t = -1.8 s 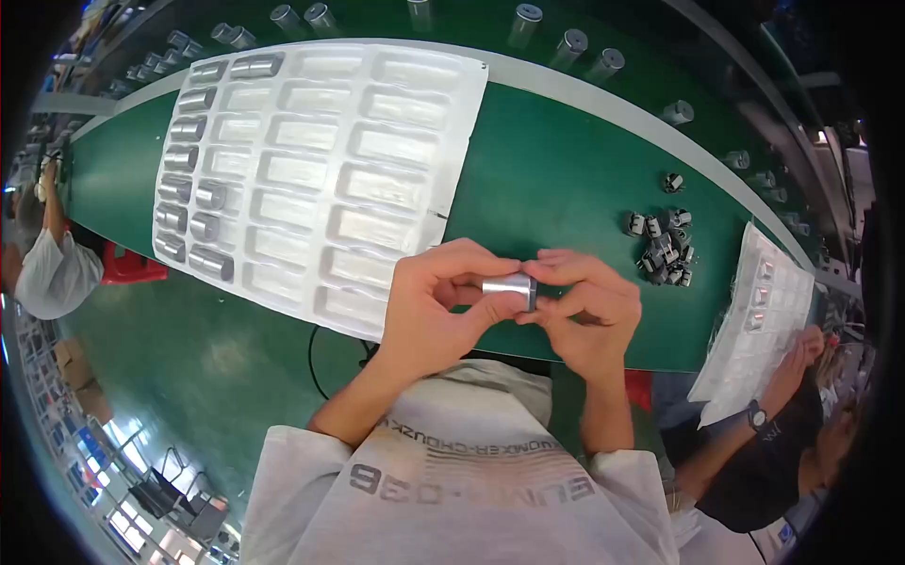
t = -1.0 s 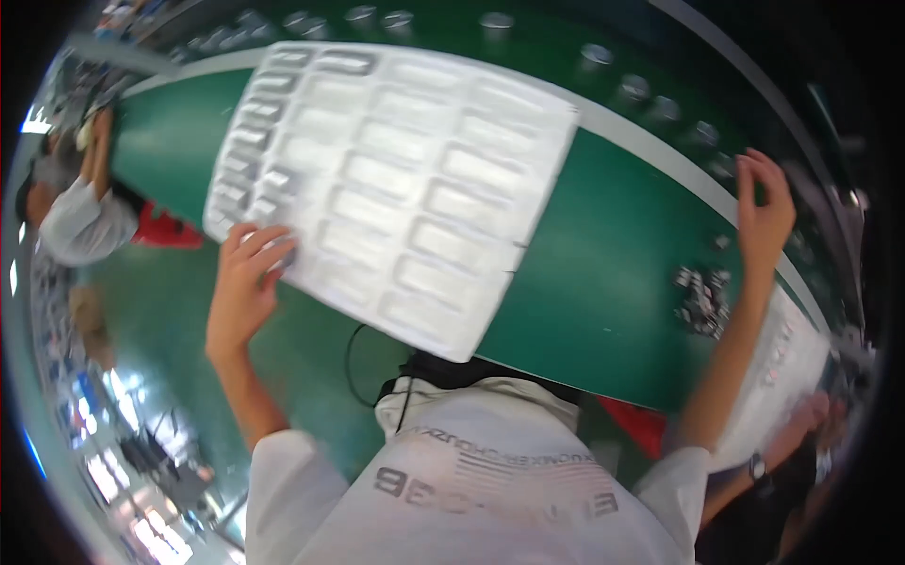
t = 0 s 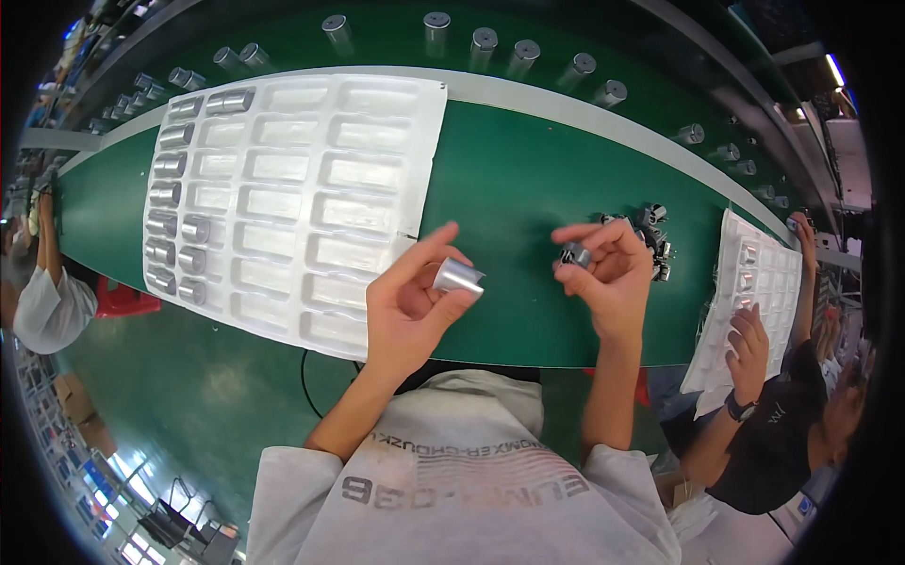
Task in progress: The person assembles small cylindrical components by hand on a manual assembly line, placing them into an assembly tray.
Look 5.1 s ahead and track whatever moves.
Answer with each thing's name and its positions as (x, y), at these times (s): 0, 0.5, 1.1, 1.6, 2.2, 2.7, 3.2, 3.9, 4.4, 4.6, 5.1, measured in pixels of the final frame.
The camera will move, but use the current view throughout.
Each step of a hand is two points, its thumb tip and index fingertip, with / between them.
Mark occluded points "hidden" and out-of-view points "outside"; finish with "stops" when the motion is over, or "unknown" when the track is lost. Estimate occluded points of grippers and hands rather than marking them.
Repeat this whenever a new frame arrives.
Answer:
silver cylindrical housing: (458, 278) (467, 281) (481, 297) (486, 294) (485, 279) (646, 113) (585, 79) (570, 47) (496, 41) stops
silver cylindrical housing: (192, 291) (192, 291) (192, 291) (192, 291) (192, 291) (192, 291) (190, 294) (203, 291) (393, 327) (439, 317) (466, 293)
dark gray capped insert: (574, 256) (530, 282) (511, 291) (515, 287) (505, 274) hidden hidden hidden hidden hidden hidden
dark gray capped insert: (605, 226) (605, 226) (605, 226) (605, 226) (605, 226) (605, 226) (605, 226) (605, 226) (603, 227) (609, 227) (542, 281)
left hand: (474, 288)/(459, 241) (473, 300)/(463, 262) (488, 321)/(476, 302) (496, 322)/(479, 299) (500, 315)/(482, 272) (247, 275)/(255, 249) (180, 316)/(185, 283) (204, 307)/(195, 276) (395, 347)/(385, 298) (439, 335)/(443, 295) (471, 304)/(460, 271)
right hand: (559, 272)/(587, 249) (529, 292)/(536, 252) (500, 320)/(526, 293) (508, 313)/(532, 266) (505, 302)/(514, 283) (642, 111)/(650, 97) (612, 114)/(605, 96) (568, 51)/(573, 38) (607, 240)/(595, 207) (607, 251)/(599, 213) (538, 292)/(554, 267)

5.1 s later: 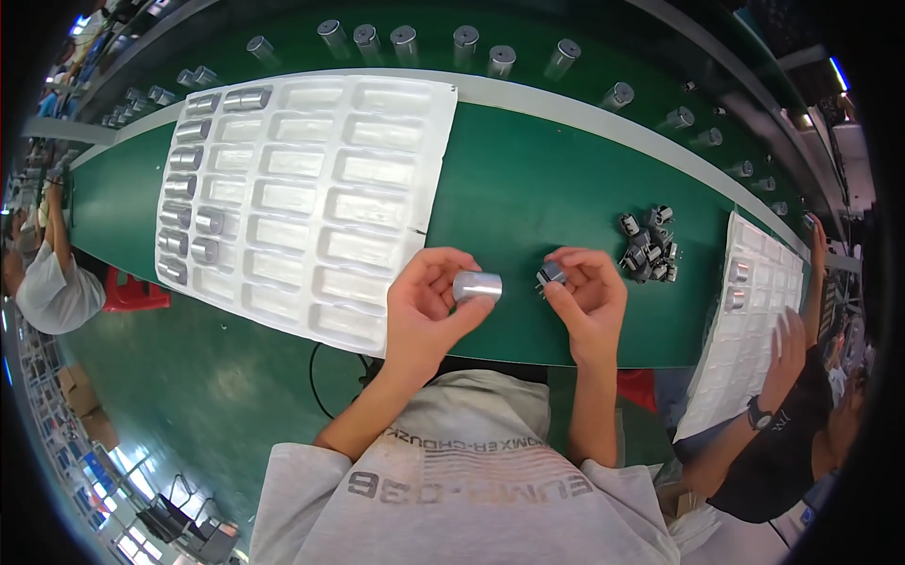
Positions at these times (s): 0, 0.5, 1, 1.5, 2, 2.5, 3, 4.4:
silver cylindrical housing: (478, 287) (491, 300) (487, 313) (491, 305) (633, 89) (558, 65) stops
silver cylindrical housing: (209, 220) (209, 220) (209, 220) (209, 220) (209, 220) (211, 217) (400, 278) (495, 298)
dark gray capped insert: (552, 274) (549, 294) (513, 311) (510, 300) hidden hidden hidden hidden
dark gray capped insert: hidden hidden hidden (633, 225) (633, 225) (629, 223) (586, 236) (533, 294)
left hand: (482, 298)/(472, 265) (486, 313)/(494, 267) (493, 324)/(499, 279) (492, 325)/(496, 271) (216, 254)/(213, 223) (196, 237)/(204, 207) (412, 296)/(404, 254) (497, 314)/(506, 271)
right hand: (547, 289)/(563, 264) (543, 315)/(561, 267) (510, 341)/(526, 303) (496, 333)/(511, 299) (633, 94)/(627, 67) (648, 216)/(640, 187) (602, 238)/(604, 207) (526, 315)/(537, 258)

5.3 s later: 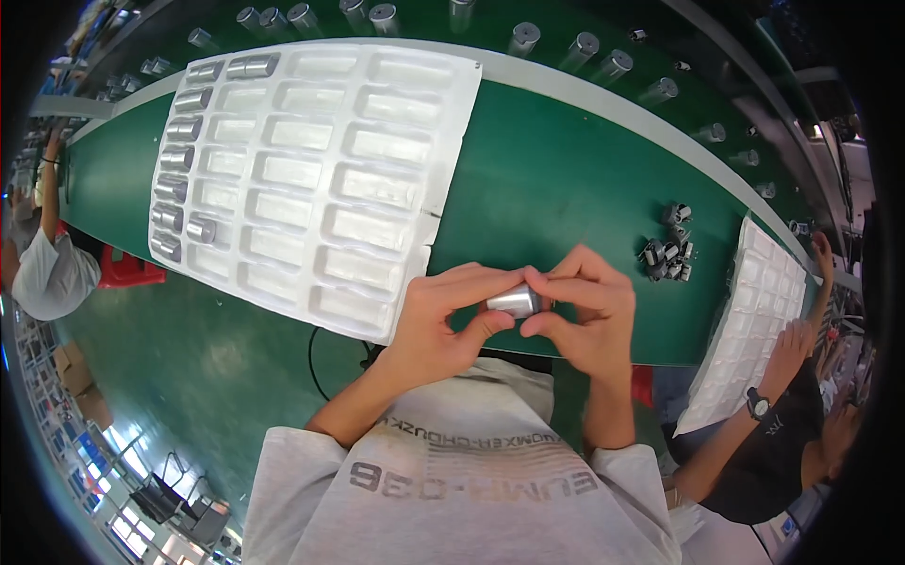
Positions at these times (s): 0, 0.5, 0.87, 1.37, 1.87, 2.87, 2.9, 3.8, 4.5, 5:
silver cylindrical housing: (512, 301) (695, 109) (589, 41) stops
silver cylindrical housing: (201, 229) (201, 229) (197, 236) (255, 255) (460, 266) (491, 273) (494, 274) (496, 286) (498, 256) (673, 105)
dark gray capped insert: hidden (554, 290) (554, 290) (567, 271) (542, 271) (546, 268) (545, 268) (529, 282) (520, 253) hidden
left hand: (518, 320)/(524, 276) (337, 259)/(332, 222) (188, 267)/(184, 229) (272, 265)/(242, 238) (458, 274)/(455, 248) (492, 293)/(497, 249) (493, 294)/(498, 250) (498, 297)/(507, 256) (502, 270)/(509, 215) (344, 253)/(356, 233)
right hand: (513, 338)/(525, 279) (685, 113)/(694, 96) (660, 177)/(660, 136) (554, 299)/(563, 272) (541, 287)/(559, 273) (536, 295)/(557, 276) (533, 292)/(557, 276) (526, 299)/(540, 276) (527, 267)/(540, 260) (676, 103)/(685, 94)

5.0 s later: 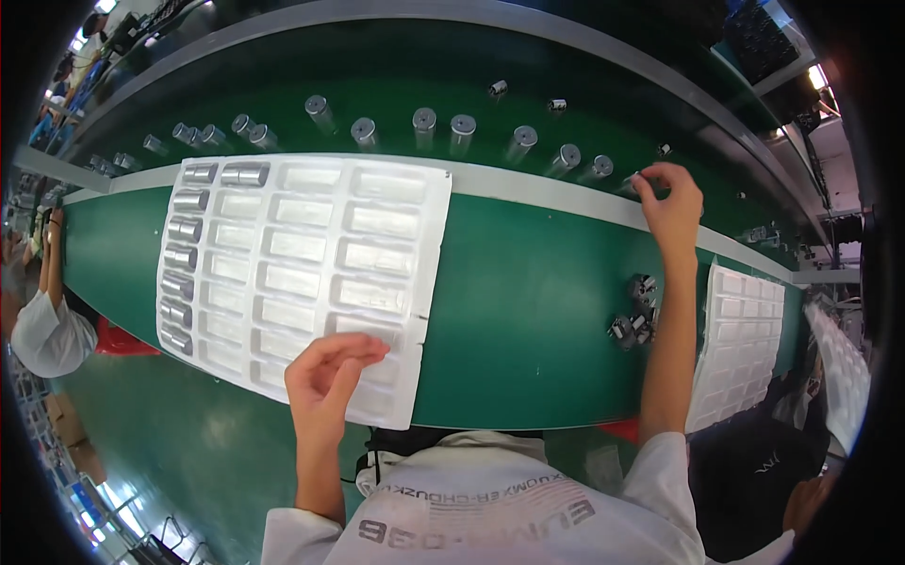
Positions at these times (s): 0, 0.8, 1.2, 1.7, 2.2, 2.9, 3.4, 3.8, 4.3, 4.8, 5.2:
silver cylindrical housing: (636, 184) (616, 173) stops
silver cylindrical housing: (256, 175) (256, 175) (256, 175) (256, 175) (247, 154) (497, 368) (499, 383) (493, 384) (485, 378) (489, 372) (614, 171)
dark gray capped insert: (663, 148) hidden hidden hidden (630, 300) (582, 342) (529, 378) (518, 377) (510, 373) (510, 368) hidden
dark gray capped insert: (498, 89) hidden hidden (567, 281) (585, 272) stops
left hand: (352, 356)/(361, 339) (313, 333)/(325, 326) (317, 332)/(322, 326) (215, 213)/(218, 191) (238, 169)/(248, 147) (477, 353)/(481, 335) (487, 378)/(492, 351) (491, 385)/(491, 353) (483, 380)/(481, 347) (491, 381)/(496, 351) (437, 373)/(444, 350)
right hand: (641, 175)/(649, 164) (611, 128)/(610, 108) (644, 126)/(646, 114) (570, 297)/(573, 267) (614, 313)/(625, 276) (577, 348)/(590, 326) (526, 383)/(537, 359) (510, 396)/(528, 376) (508, 384)/(532, 367) (507, 382)/(530, 377) (619, 159)/(625, 136)

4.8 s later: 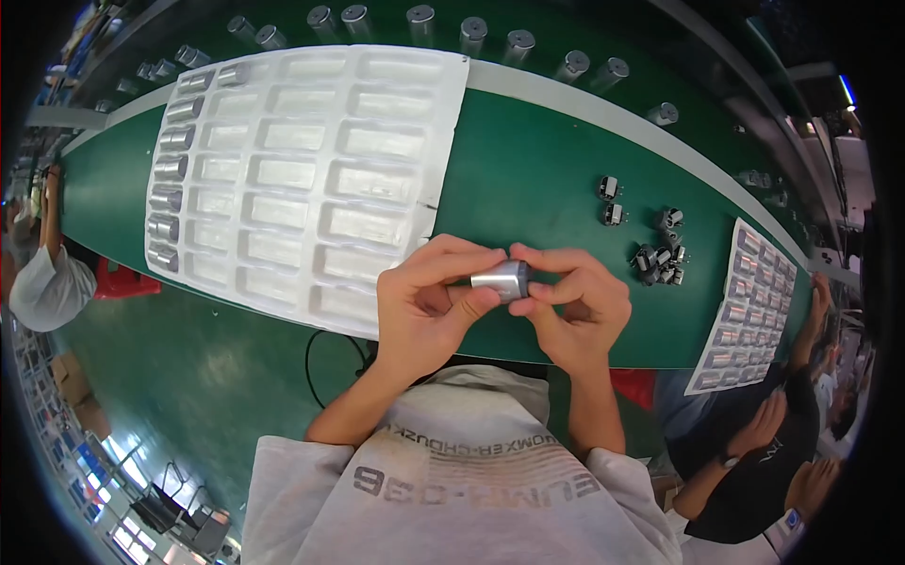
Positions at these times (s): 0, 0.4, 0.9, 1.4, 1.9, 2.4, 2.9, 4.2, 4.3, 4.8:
silver cylindrical housing: (495, 281) (646, 74) (532, 27) stops
silver cylindrical housing: (184, 138) (184, 138) (176, 149) (169, 138) (439, 268) (485, 294) (485, 314) (675, 107) (667, 105) (639, 72)
dark gray capped insert: (614, 213) (614, 213) (614, 213) (607, 216) (591, 251) (581, 263) (515, 296) hidden hidden hidden
dark gray capped insert: (609, 188) (609, 188) (609, 188) (609, 188) (609, 188) (609, 188) (609, 188) (609, 188) (609, 188) (601, 204)
left hand: (495, 301)/(503, 264) (433, 288)/(442, 260) (174, 163)/(179, 137) (168, 150)/(173, 129) (449, 279)/(446, 220) (482, 294)/(486, 257) (489, 307)/(498, 271) (328, 216)/(331, 192) (244, 175)/(247, 154) (171, 141)/(159, 115)
right hand: (513, 303)/(540, 300) (644, 85)/(652, 63) (669, 120)/(666, 90) (601, 227)/(604, 188) (591, 266)/(596, 233) (570, 266)/(581, 243) (509, 319)/(523, 290) (671, 110)/(677, 88) (666, 109)/(669, 84) (598, 216)/(593, 186)

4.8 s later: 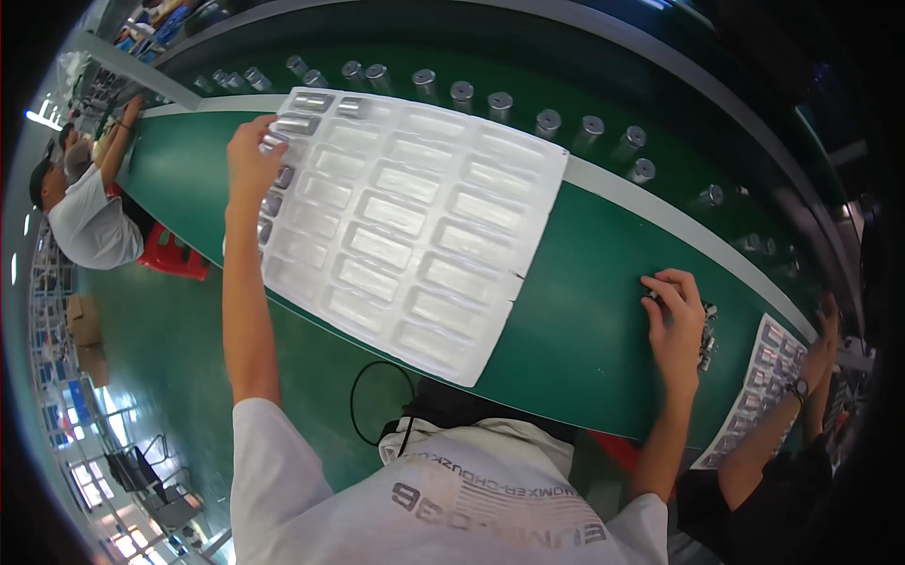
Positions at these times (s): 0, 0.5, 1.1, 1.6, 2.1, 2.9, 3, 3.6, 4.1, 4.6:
silver cylindrical housing: (270, 143) (542, 326) (570, 350) (564, 345) (568, 354) (703, 195) (682, 186) stops
dark gray capped insert: (655, 295) (630, 316) (619, 352) (586, 342) (587, 352) hidden hidden hidden hidden hidden
dark gray capped insert: (732, 188) (732, 188) (732, 188) (732, 188) (732, 188) (732, 188) (729, 168) (767, 210) (772, 218) (783, 233)
left hand: (282, 145)/(276, 116) (531, 356)/(540, 293) (564, 366)/(559, 327) (557, 361)/(553, 335) (554, 356)/(557, 340) (486, 318)/(499, 306) (471, 324)/(480, 315) (460, 308)/(468, 308) (461, 302)/(466, 304) (465, 309)/(475, 306)
right hand: (649, 305)/(650, 278) (615, 331)/(631, 313) (601, 362)/(623, 357) (576, 359)/(587, 340) (579, 365)/(596, 356) (692, 191)/(702, 174) (700, 168)/(711, 150) (756, 220)/(759, 208) (757, 229)/(761, 210) (779, 246)/(779, 225)

